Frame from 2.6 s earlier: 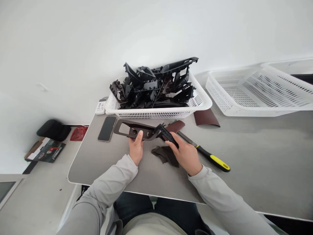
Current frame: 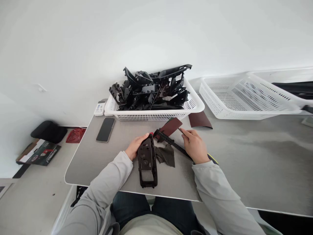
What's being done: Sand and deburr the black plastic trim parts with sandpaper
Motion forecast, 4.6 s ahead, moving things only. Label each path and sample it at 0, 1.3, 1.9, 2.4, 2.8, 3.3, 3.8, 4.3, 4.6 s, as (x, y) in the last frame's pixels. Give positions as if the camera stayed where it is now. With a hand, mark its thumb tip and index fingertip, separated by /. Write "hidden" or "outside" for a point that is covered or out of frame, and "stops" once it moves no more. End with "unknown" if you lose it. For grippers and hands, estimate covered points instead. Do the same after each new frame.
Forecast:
black plastic trim panel: (147, 161) (137, 169) (137, 168) (140, 166) (140, 166) (140, 166) (140, 167) (141, 168) (145, 166)
flat file with yellow-black handle: (198, 147) (184, 157) (188, 156) (183, 153) (183, 151) (179, 151) (179, 150) (181, 150) (181, 152)
left hand: (149, 133)/(148, 143) (154, 148)/(151, 152) (151, 146)/(149, 148) (151, 137)/(151, 144) (151, 139)/(148, 143) (149, 139)/(147, 144) (147, 132)/(152, 142) (150, 137)/(150, 143) (150, 139)/(147, 143)
right hand: (183, 134)/(179, 129) (167, 151)/(159, 148) (169, 149)/(161, 146) (168, 146)/(160, 141) (169, 144)/(161, 138) (166, 146)/(159, 140) (165, 146)/(158, 139) (167, 145)/(161, 137) (167, 145)/(161, 138)

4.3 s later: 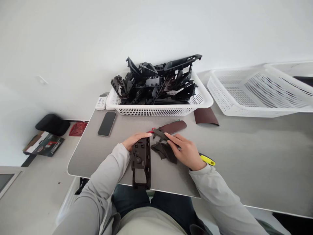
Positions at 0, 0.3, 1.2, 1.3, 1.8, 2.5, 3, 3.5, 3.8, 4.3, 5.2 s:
black plastic trim panel: (141, 163) (146, 161) (146, 161) (145, 161) (145, 159) (146, 160) (150, 158) (144, 165) stops
flat file with yellow-black handle: (184, 147) (185, 148) (182, 150) (181, 151) (185, 150) (186, 149) (187, 147) (186, 148) (189, 146) (189, 147) (190, 145)
left hand: (152, 133)/(152, 139) (152, 135)/(149, 138) (151, 129)/(153, 139) (151, 129)/(153, 140) (153, 136)/(149, 138) (152, 136)/(148, 137) (153, 135)/(154, 136) (151, 149)/(158, 141) (152, 151)/(158, 141) (152, 154)/(157, 143) (157, 144)/(154, 147)
right hand: (169, 141)/(163, 133) (169, 141)/(163, 133) (167, 145)/(159, 140) (167, 146)/(159, 141) (168, 145)/(161, 140) (171, 141)/(164, 135) (172, 138)/(167, 132) (169, 143)/(161, 138) (170, 145)/(161, 142) (172, 145)/(162, 143) (172, 138)/(165, 133)

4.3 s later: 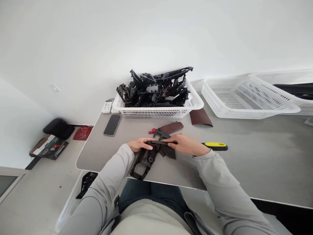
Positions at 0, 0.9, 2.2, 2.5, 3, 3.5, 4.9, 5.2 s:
black plastic trim panel: (145, 161) (145, 160) (145, 161) (145, 162) (146, 163) (147, 163) (150, 131) (149, 128)
flat file with yellow-black handle: (186, 144) (187, 142) (185, 144) (182, 144) (180, 144) (183, 144) (183, 138) (182, 137)
left hand: (152, 149)/(158, 141) (157, 141)/(155, 145) (150, 146)/(156, 144) (150, 134)/(157, 143) (148, 132)/(159, 144) (149, 133)/(159, 145) (143, 131)/(141, 125) (140, 129)/(137, 127)
right hand: (171, 143)/(161, 142) (170, 137)/(164, 133) (169, 139)/(162, 135) (167, 142)/(161, 138) (166, 146)/(158, 145) (168, 146)/(159, 144) (171, 132)/(166, 126) (171, 132)/(166, 126)

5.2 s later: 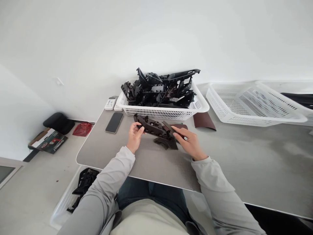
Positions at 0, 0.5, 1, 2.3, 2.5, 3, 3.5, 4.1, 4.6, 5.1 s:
black plastic trim panel: (153, 127) (150, 125) (149, 125) (150, 126) (150, 127) (150, 126) (149, 126) (144, 128) (147, 139) (147, 139)
flat file with yellow-black handle: (186, 139) (173, 148) (173, 149) (172, 149) (171, 149) (173, 150) (176, 147) stops
left hand: (143, 127)/(140, 125) (149, 130)/(143, 126) (149, 131)/(144, 128) (145, 129)/(140, 128) (144, 129)/(141, 129) (145, 129)/(140, 128) (139, 124)/(135, 127) (144, 129)/(141, 127) (144, 134)/(147, 131) (145, 134)/(148, 134)
right hand: (174, 133)/(170, 127) (160, 139)/(154, 132) (160, 140)/(153, 135) (159, 141)/(152, 135) (159, 141)/(153, 136) (159, 142)/(153, 136) (167, 135)/(167, 124) (162, 139)/(158, 132) (161, 142)/(156, 137) (162, 143)/(157, 137)

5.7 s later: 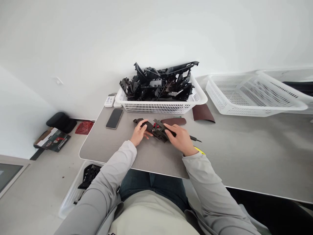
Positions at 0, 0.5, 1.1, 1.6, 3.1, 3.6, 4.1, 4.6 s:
black plastic trim panel: (148, 128) (140, 125) (135, 123) (136, 125) stops
flat file with yellow-black handle: (179, 137) (177, 137) (175, 141) (174, 142) (175, 143) (175, 143) (174, 146) (176, 147)
left hand: (148, 125)/(148, 121) (148, 128)/(145, 122) (148, 127)/(143, 120) stops
right hand: (166, 130)/(162, 124) (165, 130)/(161, 125) (162, 134)/(156, 128) (161, 136)/(155, 131) (162, 135)/(158, 131) (162, 135)/(158, 131) (161, 138)/(155, 135) (161, 138)/(156, 135)

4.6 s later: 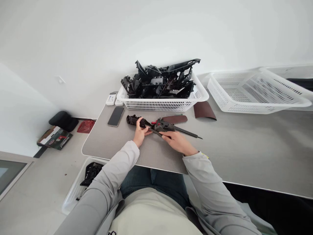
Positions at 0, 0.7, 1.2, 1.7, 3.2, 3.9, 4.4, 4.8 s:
black plastic trim panel: (139, 122) (139, 122) (142, 120) (143, 120) (145, 119) (143, 125) (147, 128) (147, 128)
flat file with yellow-black handle: (177, 144) (178, 143) (179, 142) (177, 141) (177, 142) (174, 155) (165, 172) (167, 176)
left hand: (150, 126)/(142, 117) (153, 128)/(142, 117) (149, 126)/(142, 115) (149, 128)/(142, 115) (147, 126)/(143, 116) (148, 137)/(143, 133) (148, 145)/(148, 138) (148, 144)/(149, 137)
right hand: (162, 135)/(157, 132) (164, 133)/(158, 129) (166, 133)/(160, 128) (164, 136)/(157, 131) (165, 135)/(159, 130) (164, 140)/(160, 130) (154, 157)/(150, 147) (155, 155)/(150, 148)

